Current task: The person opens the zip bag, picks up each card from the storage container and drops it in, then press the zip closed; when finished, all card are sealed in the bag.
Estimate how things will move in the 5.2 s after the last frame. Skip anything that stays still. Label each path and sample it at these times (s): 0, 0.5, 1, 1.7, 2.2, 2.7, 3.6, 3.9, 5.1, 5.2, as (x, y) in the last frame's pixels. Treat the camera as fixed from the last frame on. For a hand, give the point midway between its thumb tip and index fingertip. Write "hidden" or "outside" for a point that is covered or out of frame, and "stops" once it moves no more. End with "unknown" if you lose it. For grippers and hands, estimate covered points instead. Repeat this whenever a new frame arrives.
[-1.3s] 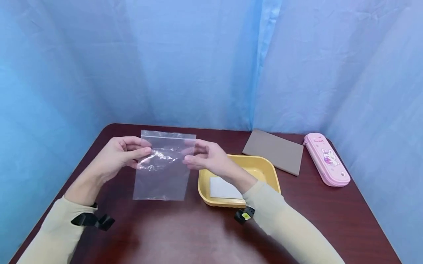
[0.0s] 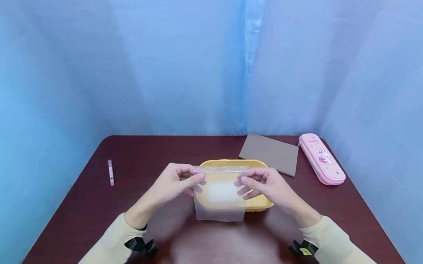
left hand: (208, 177) (207, 173) (208, 177) (214, 181) (217, 182) (219, 183) stops
right hand: (243, 180) (239, 178) (238, 178) (238, 177) (235, 176) (234, 178) (233, 181) (234, 181) (233, 185) (232, 185)

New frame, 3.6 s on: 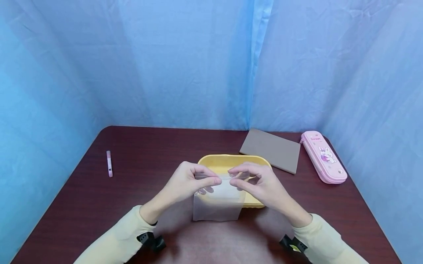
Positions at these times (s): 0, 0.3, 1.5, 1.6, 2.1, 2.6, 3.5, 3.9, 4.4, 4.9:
clear plastic zip bag: (219, 198) (221, 197) (217, 196) (217, 197) (216, 202) (218, 206) (214, 210) (215, 208) (213, 195) (210, 191)
left hand: (223, 181) (224, 183) (224, 181) (224, 180) (221, 184) (219, 182) (219, 179) (221, 186) (208, 173) (209, 172)
right hand: (235, 178) (236, 178) (234, 182) (234, 182) (232, 186) (229, 189) (227, 185) (226, 185) (231, 191) (224, 185)

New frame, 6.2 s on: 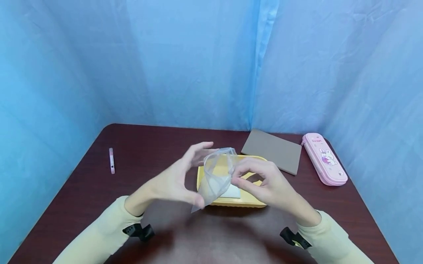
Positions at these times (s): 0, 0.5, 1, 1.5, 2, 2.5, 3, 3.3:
clear plastic zip bag: (214, 178) (213, 185) (205, 195) (204, 191) (205, 190) (201, 193) (190, 188) (180, 187)
left hand: (213, 168) (221, 178) (217, 180) (218, 178) (218, 174) (217, 181) (206, 177) (196, 176)
right hand: (237, 182) (234, 187) (234, 186) (228, 186) (229, 184) (233, 185) (235, 172) (236, 167)

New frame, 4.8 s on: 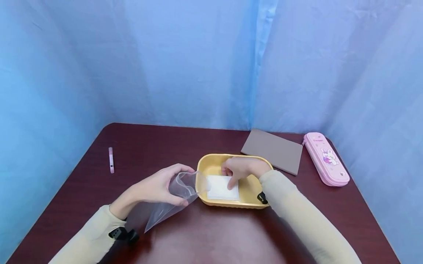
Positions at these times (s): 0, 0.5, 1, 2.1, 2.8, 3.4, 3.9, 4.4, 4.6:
clear plastic zip bag: (173, 198) (174, 193) (174, 188) (181, 180) (184, 190) stops
white card: (223, 187) (223, 177) (230, 176) (232, 174) (232, 181) (227, 178) (219, 179) (212, 178) (214, 176)
left hand: (195, 187) (193, 182) (189, 181) (197, 173) (206, 183) stops
right hand: (231, 182) (231, 175) (236, 173) (248, 168) (244, 170) (240, 167) (232, 169) (226, 168) (227, 165)

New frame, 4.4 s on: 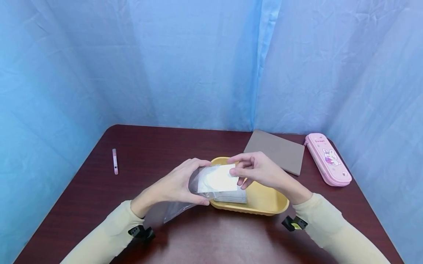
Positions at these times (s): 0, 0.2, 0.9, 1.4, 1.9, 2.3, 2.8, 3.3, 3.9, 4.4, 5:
clear plastic zip bag: (191, 191) (192, 191) (191, 190) (193, 189) (192, 188) (193, 188) (193, 189) (196, 186) (196, 184) (194, 182) (186, 184)
white card: (217, 178) (220, 177) (218, 179) (218, 175) (209, 178) (204, 179) (201, 180) (198, 182) (192, 185) (186, 186) (176, 186)
left hand: (214, 182) (215, 182) (212, 180) (213, 177) (212, 178) (212, 177) (215, 178) (213, 180) (202, 181) (195, 179) (184, 181)
right hand: (232, 168) (232, 166) (232, 168) (230, 163) (224, 162) (221, 164) (219, 167) (221, 174) (222, 168) (228, 165) (240, 184)

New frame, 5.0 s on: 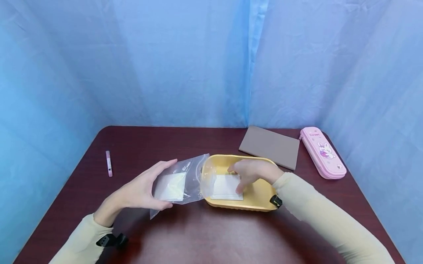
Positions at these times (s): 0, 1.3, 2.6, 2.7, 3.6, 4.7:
white card: (227, 187) (223, 177) (215, 180) (211, 182) (201, 183) (178, 185)
left hand: (178, 181) (179, 180) (184, 182) (184, 182) (187, 182) (187, 180)
right hand: (235, 181) (237, 172) (229, 168) (227, 170) (218, 171) (224, 161)

